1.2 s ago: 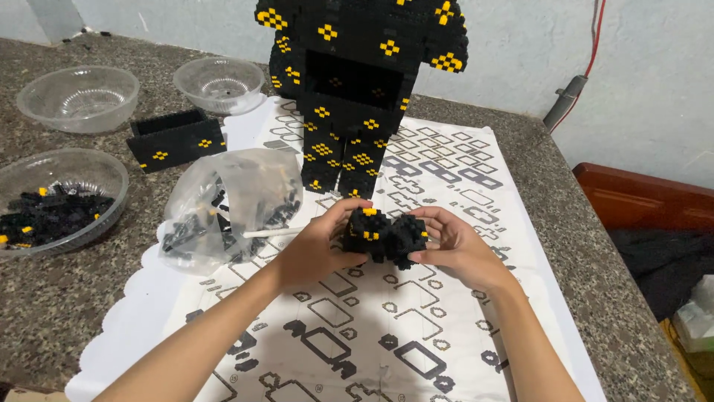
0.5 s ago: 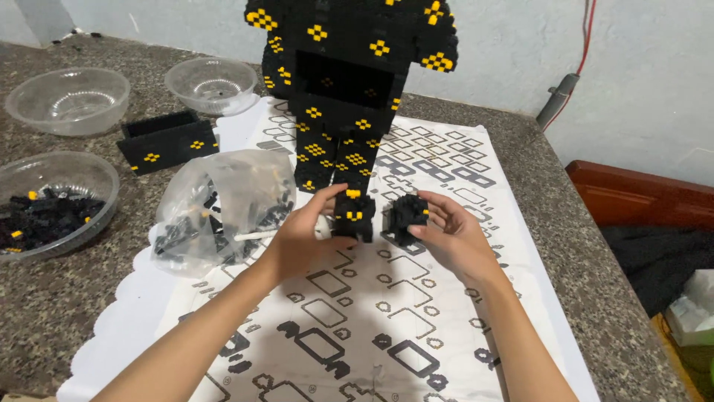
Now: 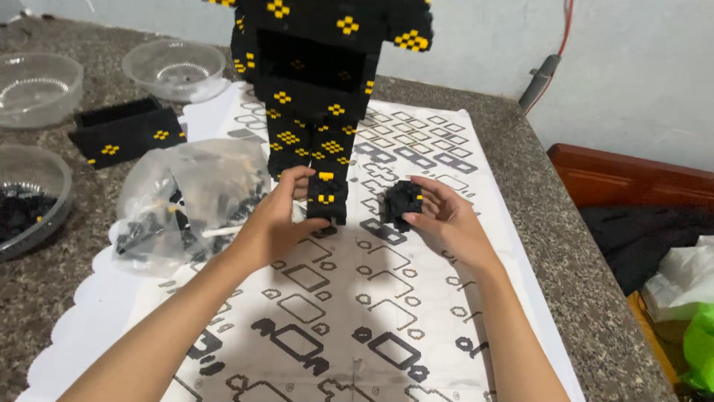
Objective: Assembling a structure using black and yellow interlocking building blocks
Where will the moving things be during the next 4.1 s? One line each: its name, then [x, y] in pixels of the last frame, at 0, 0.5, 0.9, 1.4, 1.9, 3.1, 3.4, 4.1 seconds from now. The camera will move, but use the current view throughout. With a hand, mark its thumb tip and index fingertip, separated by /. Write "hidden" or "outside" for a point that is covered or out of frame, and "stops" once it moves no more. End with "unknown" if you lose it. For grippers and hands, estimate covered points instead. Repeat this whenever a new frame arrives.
black block assembly with one yellow brick: [402, 204] [403, 203] [392, 208] [392, 211] [386, 213] [389, 221] [373, 232] [372, 232]
left hand: [324, 226]/[311, 175] [321, 229]/[313, 170] [308, 232]/[299, 156] [298, 219]/[304, 186] [295, 212]/[300, 205] [323, 213]/[326, 201] [357, 248]/[365, 216] [347, 242]/[361, 210]
right hand: [407, 221]/[417, 179] [409, 224]/[418, 183] [400, 236]/[409, 185] [400, 239]/[408, 188] [402, 202]/[400, 190] [411, 200]/[397, 204] [394, 211]/[377, 215] [395, 242]/[379, 208]

